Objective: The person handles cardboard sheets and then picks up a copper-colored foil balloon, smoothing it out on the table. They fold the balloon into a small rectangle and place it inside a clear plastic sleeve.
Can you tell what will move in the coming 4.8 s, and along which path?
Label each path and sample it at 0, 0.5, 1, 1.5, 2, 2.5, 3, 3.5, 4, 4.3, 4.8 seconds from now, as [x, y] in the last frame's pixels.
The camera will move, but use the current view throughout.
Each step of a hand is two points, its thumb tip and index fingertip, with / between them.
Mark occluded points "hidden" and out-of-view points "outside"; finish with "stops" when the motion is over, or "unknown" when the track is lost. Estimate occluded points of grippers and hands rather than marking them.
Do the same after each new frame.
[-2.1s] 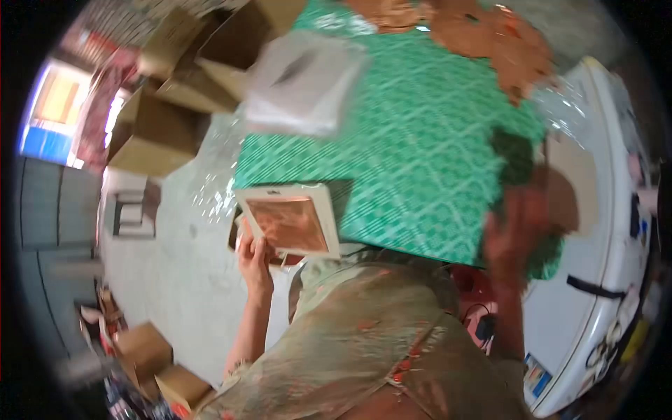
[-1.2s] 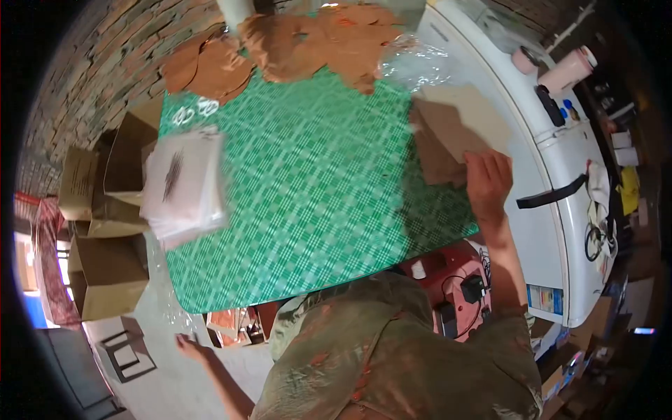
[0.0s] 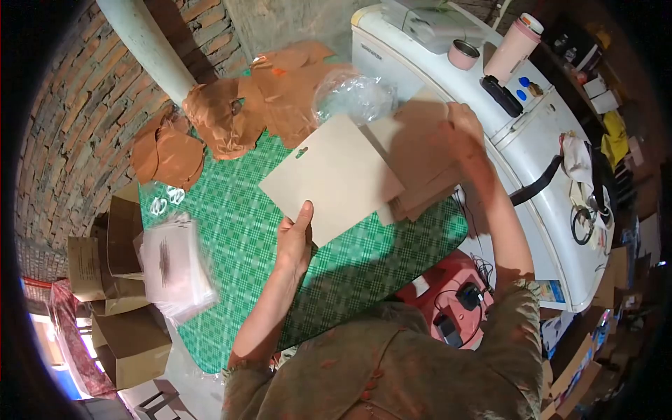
bunch of cardboard sheets: [332, 178] [303, 203] [278, 240] [270, 254] [274, 259] [261, 261] [261, 256] [287, 249] [285, 261] [287, 249] [297, 263]
left hand: [307, 203]/[312, 200] [276, 228]/[263, 212] [260, 269]/[224, 251] [242, 288]/[233, 264] [238, 262]/[247, 280] [244, 260]/[259, 264] [254, 258]/[270, 265] [256, 260]/[270, 273] [258, 259]/[272, 270] [260, 259]/[269, 268] [267, 261]/[277, 274]
right hand: [436, 120]/[449, 110] [374, 192]/[361, 185] [316, 223]/[305, 214] [306, 223]/[292, 209] [268, 206]/[255, 172] [275, 251]/[265, 219] [274, 286]/[260, 253] [285, 315]/[273, 278] [297, 258]/[289, 225] [286, 307]/[272, 287] [293, 223]/[273, 214]

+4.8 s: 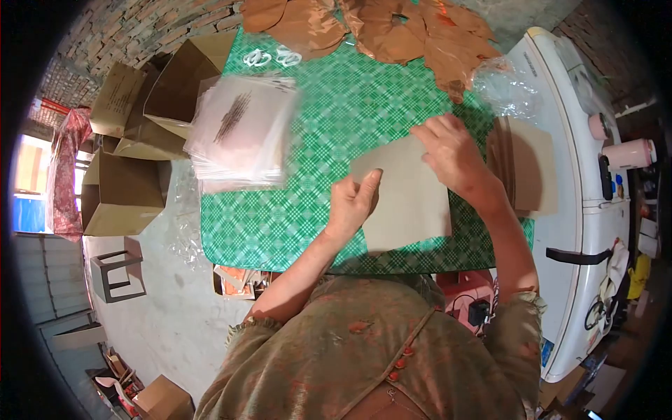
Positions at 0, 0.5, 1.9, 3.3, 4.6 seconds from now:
bunch of cardboard sheets: [404, 194] [393, 207] [400, 165] [407, 181] [532, 167]
left hand: [377, 174]/[374, 193] [378, 173]/[373, 182] [376, 171]/[383, 171] [378, 209]/[392, 199] [376, 148]/[382, 147]
right hand: [430, 156]/[419, 135] [426, 190]/[421, 166] [463, 200]/[456, 208] [468, 244]/[483, 226] [541, 226]/[561, 214]

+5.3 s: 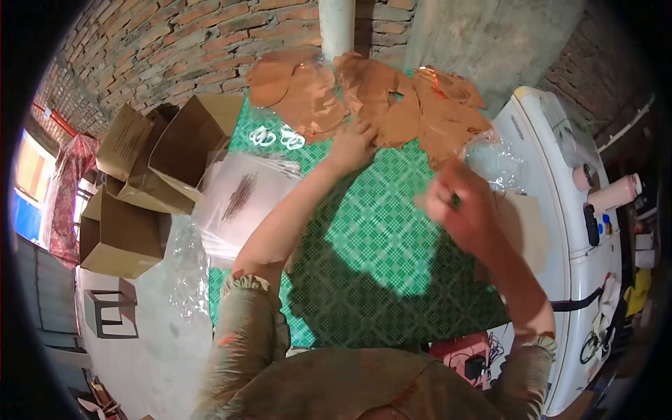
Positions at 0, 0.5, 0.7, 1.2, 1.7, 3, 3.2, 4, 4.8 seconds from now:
copper foil letter A balloon: [378, 101] [372, 100] [372, 100] [370, 93] [375, 77] [338, 234] [357, 251] [347, 236] [347, 236]
left hand: [376, 145]/[376, 130] [379, 147]/[374, 127] [376, 141]/[371, 128] [371, 118]/[364, 118] [370, 62]/[367, 60] [356, 305]/[340, 263] [361, 320]/[354, 278] [328, 215]/[318, 174] [312, 120]/[311, 123]
right hand: [422, 202]/[438, 200] [395, 146]/[394, 138] [393, 136]/[398, 136] [393, 112]/[399, 113] [369, 137]/[369, 114] [390, 276]/[395, 246] [401, 297]/[414, 269] [337, 131]/[333, 124] [329, 109]/[331, 110]

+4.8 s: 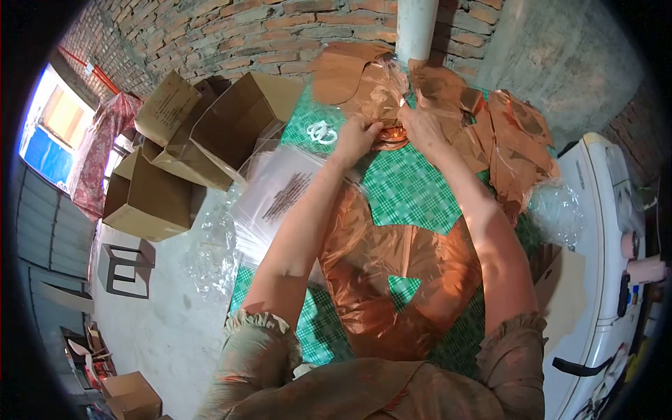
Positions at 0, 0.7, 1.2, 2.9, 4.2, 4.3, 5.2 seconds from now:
large copper foil balloon: [370, 92] [371, 92] [369, 90] [288, 33] [156, 230] [159, 236] [155, 111]
left hand: [380, 125]/[377, 128] [377, 119]/[377, 125] [378, 121]/[377, 123] outside [109, 225]/[108, 220] [112, 229]/[111, 224] [89, 89]/[101, 75]
right hand: [401, 117]/[402, 117] [397, 137]/[397, 134] [393, 122]/[394, 127] [377, 135]/[377, 115] [325, 120]/[320, 115] [322, 111]/[314, 105] [356, 122]/[353, 88]

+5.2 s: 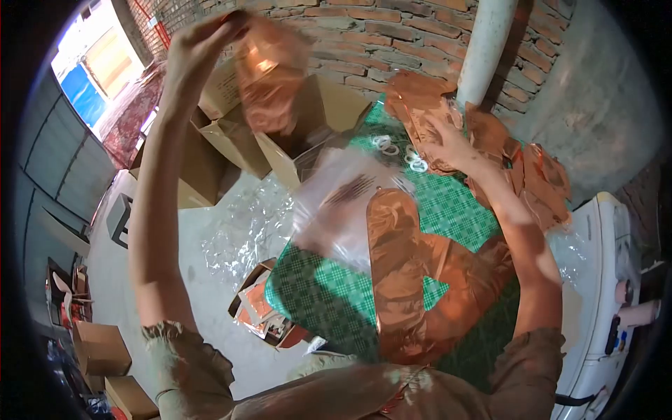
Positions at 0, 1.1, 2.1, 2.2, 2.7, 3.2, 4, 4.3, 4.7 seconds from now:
large copper foil balloon: [270, 76] [443, 282] [439, 291] [439, 291] [434, 301] [431, 308] [424, 312] stops
left hand: [234, 22]/[240, 17] [383, 339]/[393, 334] [369, 359]/[373, 341] [373, 359]/[375, 341] [377, 357]/[382, 339] stops
right hand: [423, 144]/[426, 115] [512, 246]/[514, 238] [507, 254]/[505, 247] [508, 252]/[506, 245] [483, 303]/[482, 287] [441, 360]/[443, 344] [413, 371]/[414, 353] [408, 369]/[409, 353] [407, 368]/[407, 353]

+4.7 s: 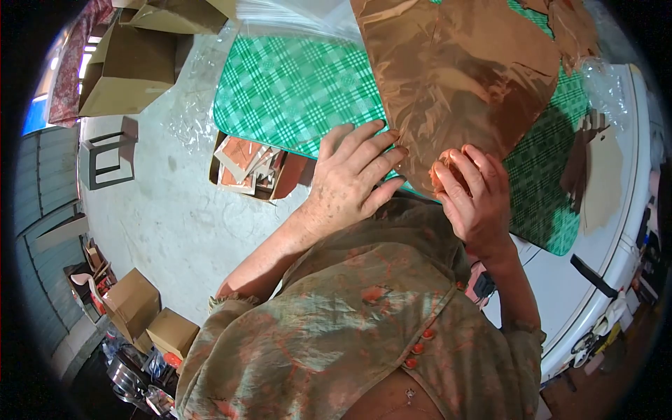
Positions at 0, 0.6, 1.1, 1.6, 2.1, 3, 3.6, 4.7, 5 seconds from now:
large copper foil balloon: [467, 89] [511, 69] [552, 62] [584, 61] stops
small copper foil balloon: [591, 26] [591, 26] [591, 26] [591, 26] [587, 24] [537, 25] [595, 194] [533, 242] [514, 158]
left hand: [397, 182]/[400, 151] [481, 145]/[500, 95] [475, 130]/[489, 84] [478, 134]/[495, 88] [485, 136]/[503, 76] [505, 45]/[489, 26] [527, 121]/[465, 117] [489, 279]/[515, 192] [460, 138]/[452, 108]
right hand: [442, 195]/[442, 167] [444, 196]/[445, 170] [471, 166]/[481, 133] [522, 37]/[542, 26] [556, 33]/[555, 34] [451, 129]/[454, 105] [589, 197]/[592, 181] [515, 129]/[470, 122] [539, 120]/[524, 102]

